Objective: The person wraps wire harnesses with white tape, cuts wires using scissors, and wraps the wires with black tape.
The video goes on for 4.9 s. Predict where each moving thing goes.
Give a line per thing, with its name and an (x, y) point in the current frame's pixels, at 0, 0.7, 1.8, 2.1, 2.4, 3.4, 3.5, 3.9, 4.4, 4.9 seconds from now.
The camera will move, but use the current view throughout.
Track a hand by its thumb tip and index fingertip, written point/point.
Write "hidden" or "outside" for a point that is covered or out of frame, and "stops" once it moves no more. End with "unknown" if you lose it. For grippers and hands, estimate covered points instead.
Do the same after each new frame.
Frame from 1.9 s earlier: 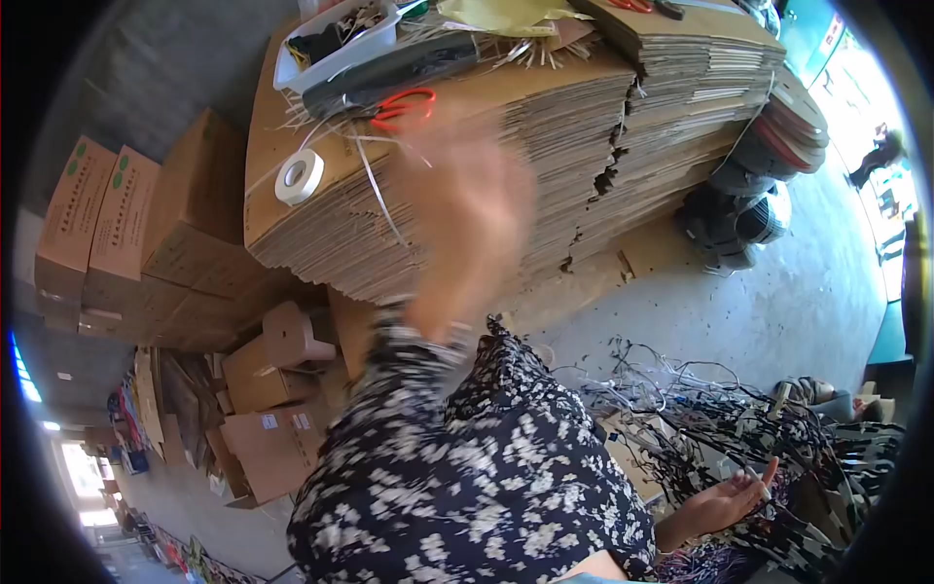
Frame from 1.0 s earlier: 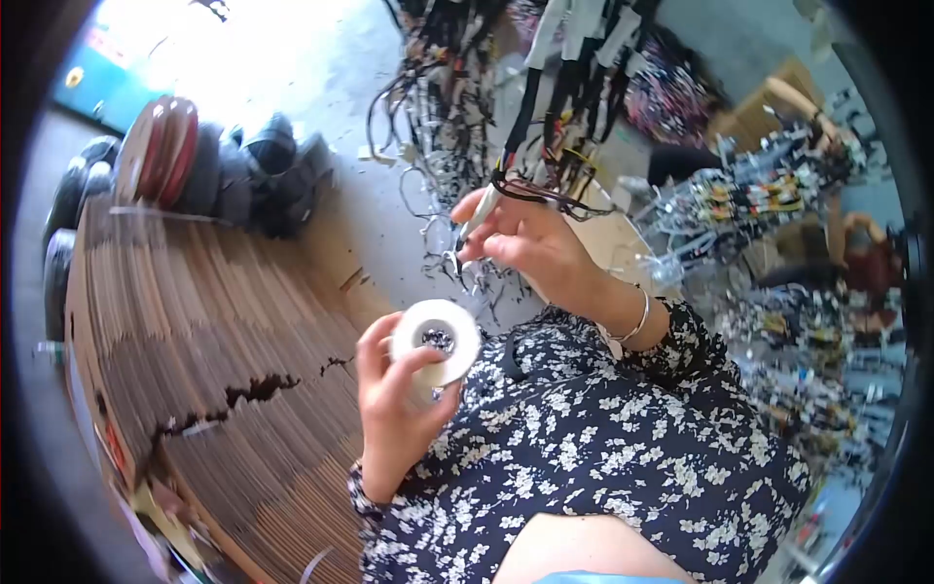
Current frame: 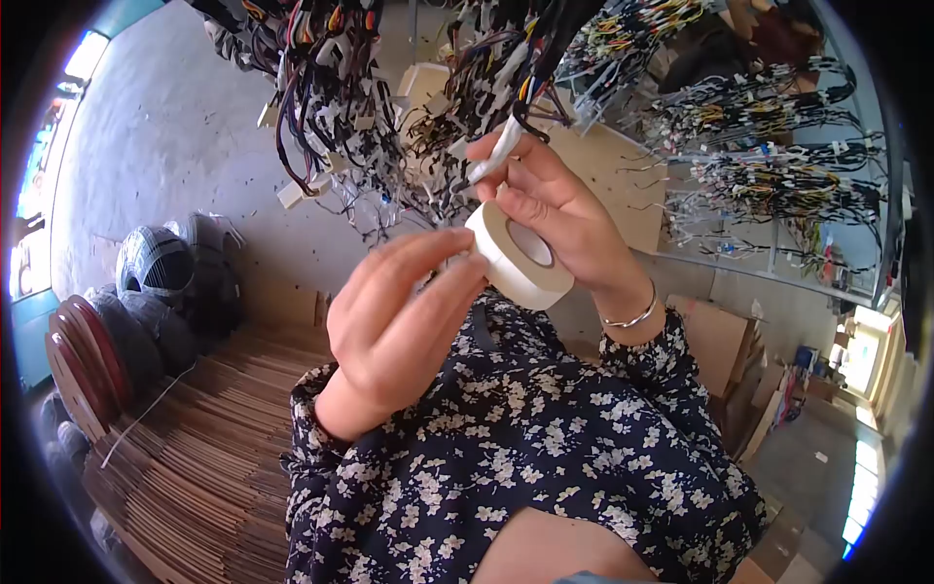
white tape roll: (520, 255) (511, 271) (688, 292) (690, 221) (521, 341) (407, 210) (396, 197) (402, 172) (404, 201) (326, 148)
black wire harness with white labels: (531, 91) (525, 102) (510, 158) (488, 151) (487, 160) (606, 167) (524, 147) (424, 140) (416, 140) (384, 135)
left hand: (469, 280)/(466, 250) (442, 265)/(435, 254) (480, 233)/(469, 199) (463, 216)/(457, 190) (474, 253)/(467, 187) (527, 258)/(495, 229) (519, 244)/(479, 210) (349, 250)/(278, 194) (328, 197)/(320, 186) (309, 179)/(305, 178)
right hand: (505, 185)/(476, 148) (498, 205)/(471, 165) (658, 245)/(588, 210) (690, 170)/(641, 133) (492, 325)/(469, 291) (493, 218)/(460, 189) (460, 223)/(426, 171) (411, 148)/(375, 108) (402, 170)/(364, 132) (435, 341)/(439, 282)

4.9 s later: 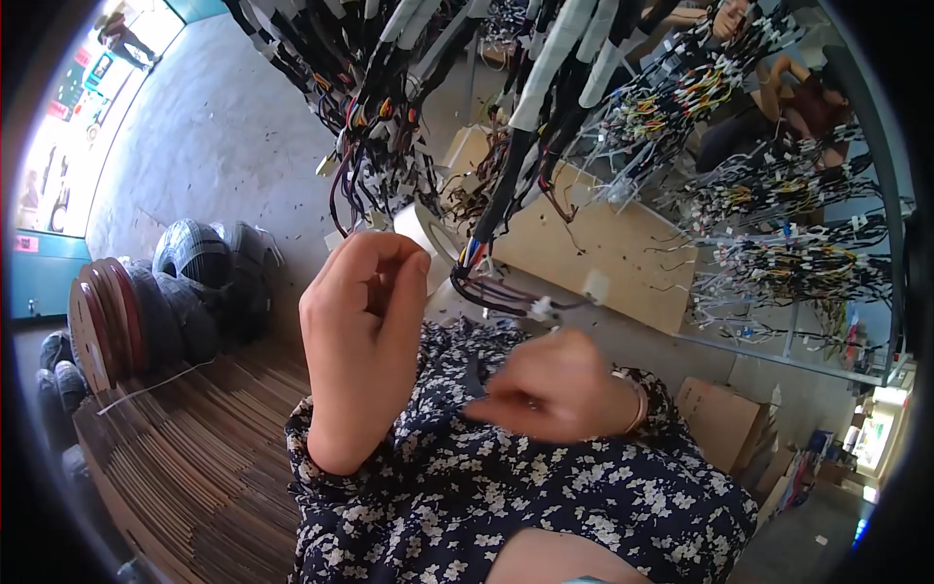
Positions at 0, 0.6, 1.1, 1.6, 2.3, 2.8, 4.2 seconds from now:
white tape roll: (429, 241) (453, 296) (473, 297) (486, 297) (512, 313) (508, 331) (517, 368)
black wire harness with white labels: (479, 244) (493, 249) (484, 242) (495, 216) (494, 211) (490, 218) (503, 226)
left hand: (415, 265)/(411, 263) (436, 283)/(433, 278) (444, 270)/(445, 274) (452, 256)/(449, 260) (467, 264)/(461, 261) (464, 306)/(465, 274) (504, 329)/(502, 294)
right hand: (484, 402)/(494, 357) (502, 311)/(500, 279) (494, 284)/(471, 254) (489, 256)/(473, 243) (494, 253)/(488, 240) (493, 248)/(476, 250) (515, 268)/(517, 307)

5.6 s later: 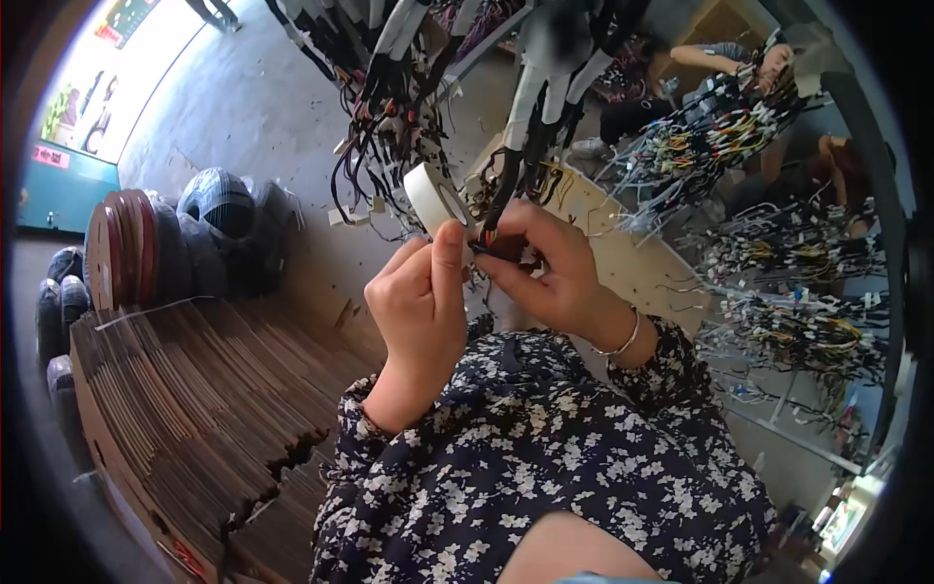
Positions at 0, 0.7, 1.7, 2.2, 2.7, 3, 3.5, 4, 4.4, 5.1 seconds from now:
white tape roll: (439, 207) hidden (472, 214) (483, 264) (495, 264) (515, 263) (489, 254) (515, 277) (543, 267) hidden
black wire harness with white labels: (492, 219) (438, 191) (489, 201) (498, 226) (499, 214) (505, 211) (492, 214) (511, 223) (547, 223) (612, 209)
left hand: (452, 228)/(460, 259) (432, 226)/(429, 251) (463, 242)/(470, 272) (467, 274)/(462, 281) (473, 258)/(469, 235) (478, 242)/(478, 224) (473, 256)/(469, 235) (493, 264)/(495, 241) (513, 269)/(504, 263) (610, 249)/(608, 233)
right hand: (481, 269)/(496, 238) (477, 255)/(483, 242) (494, 265)/(479, 207) (488, 291)/(478, 236) (495, 287)/(485, 228) (510, 298)/(510, 229) (500, 335)/(525, 296) (499, 300)/(496, 239) (531, 269)/(530, 257) (617, 259)/(611, 259)

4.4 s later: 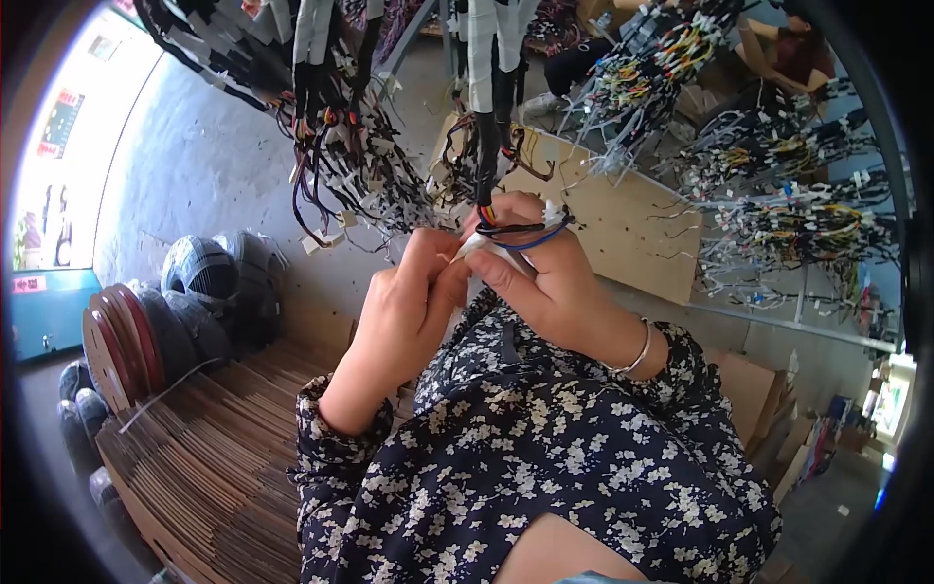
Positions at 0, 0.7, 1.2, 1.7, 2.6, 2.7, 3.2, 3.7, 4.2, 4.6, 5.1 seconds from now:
white tape roll: (493, 255) hidden hidden hidden hidden hidden (678, 266) (681, 250) (698, 208) (671, 210) (654, 186)
black wire harness with white labels: (485, 204) (566, 166) (588, 135) (593, 128) (619, 97) (625, 105) (567, 141) (608, 146) (628, 128) (603, 104) (625, 77)
black wire harness with white labels: hidden hidden hidden hidden hidden hidden hidden hidden hidden (545, 50) (513, 93)
left hand: (463, 265)/(453, 262) (566, 210)/(561, 191) (595, 168)/(581, 171) (602, 163)/(587, 167) (625, 138)/(606, 134) (626, 138)/(606, 135) (544, 172)/(568, 198) (605, 205)/(608, 207) (578, 182)/(576, 181) (553, 76)/(533, 56) (500, 113)/(509, 95)
right hand: (478, 264)/(478, 247) (578, 219)/(573, 219) (585, 183)/(570, 184) (589, 184)/(584, 187) (609, 160)/(604, 149) (607, 171)/(604, 160) (721, 242)/(661, 215) (715, 238)/(608, 197) (731, 181)/(631, 184) (695, 185)/(599, 156) (638, 172)/(610, 109)

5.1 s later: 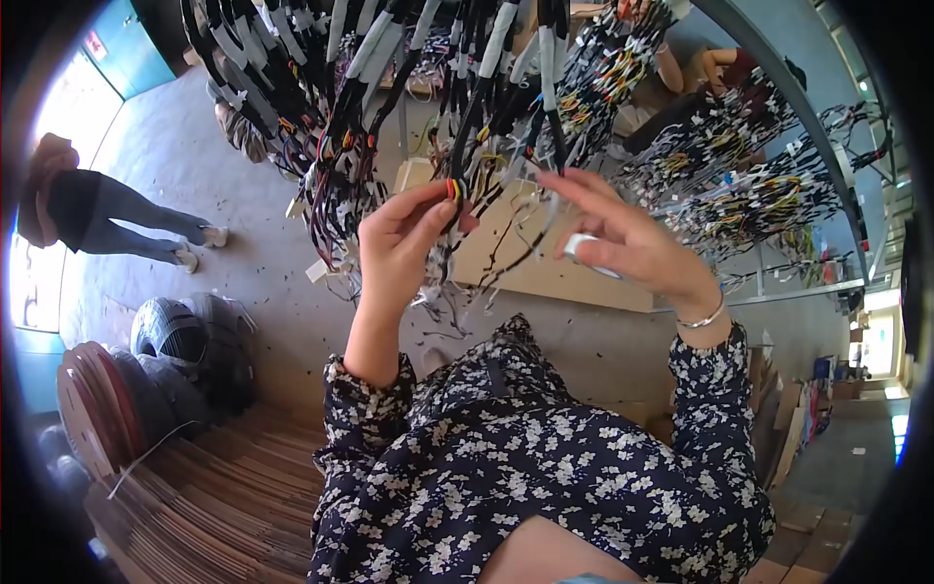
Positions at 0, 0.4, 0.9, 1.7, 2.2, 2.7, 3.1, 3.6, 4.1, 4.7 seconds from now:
white tape roll: (594, 254) (552, 207) (556, 339) (517, 258) (556, 297) (540, 305) (523, 247) (601, 385) outside hidden
black wire harness with white labels: (559, 161) (534, 116) hidden hidden hidden hidden hidden hidden hidden hidden
black wire harness with white labels: (455, 182) (471, 236) (479, 241) (396, 227) (394, 245) (371, 247) (329, 249) (453, 236) (485, 203) (527, 164)
left hand: (446, 205)/(451, 184) (457, 270)/(466, 242) (482, 282)/(473, 230) (408, 253)/(427, 240) (392, 277)/(424, 242) (401, 249)/(389, 220) (362, 270)/(355, 243) (459, 236)/(479, 216) (602, 323)/(615, 312) (535, 186)/(556, 188)
right hand: (579, 248)/(546, 185) (540, 182)/(533, 143) (586, 333)/(525, 289) (540, 255)/(504, 195) (566, 281)/(502, 235) (564, 264)/(459, 250) (552, 213)/(515, 212) (617, 386)/(616, 365) outside outside

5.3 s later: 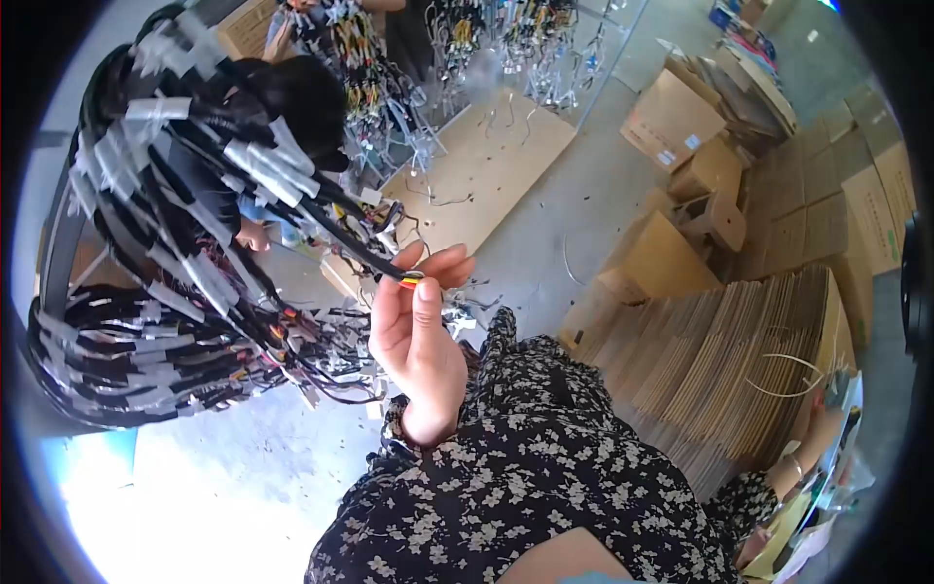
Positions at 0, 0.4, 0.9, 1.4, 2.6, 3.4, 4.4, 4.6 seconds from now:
black wire harness with white labels: (404, 276) (406, 319) (456, 377) (474, 401) (500, 382) (475, 380) (460, 372) (460, 381)
orange-handled scissors: (797, 375) (755, 338) (569, 444) (562, 458) (590, 443) (564, 447) (583, 417) (562, 299)
left hand: (419, 282)/(415, 244) (414, 341)/(424, 273) (474, 394)/(469, 333) (487, 422)/(482, 344) (509, 402)/(506, 325) (486, 400)/(476, 321) (465, 393)/(466, 331) (468, 404)/(485, 346)
right hand: (823, 394)/(831, 407) (761, 363)/(744, 347) (576, 483)/(544, 439) (561, 487)/(543, 451) (575, 474)/(567, 446) (547, 479)/(541, 444) (542, 439)/(565, 412) (506, 349)/(527, 313)

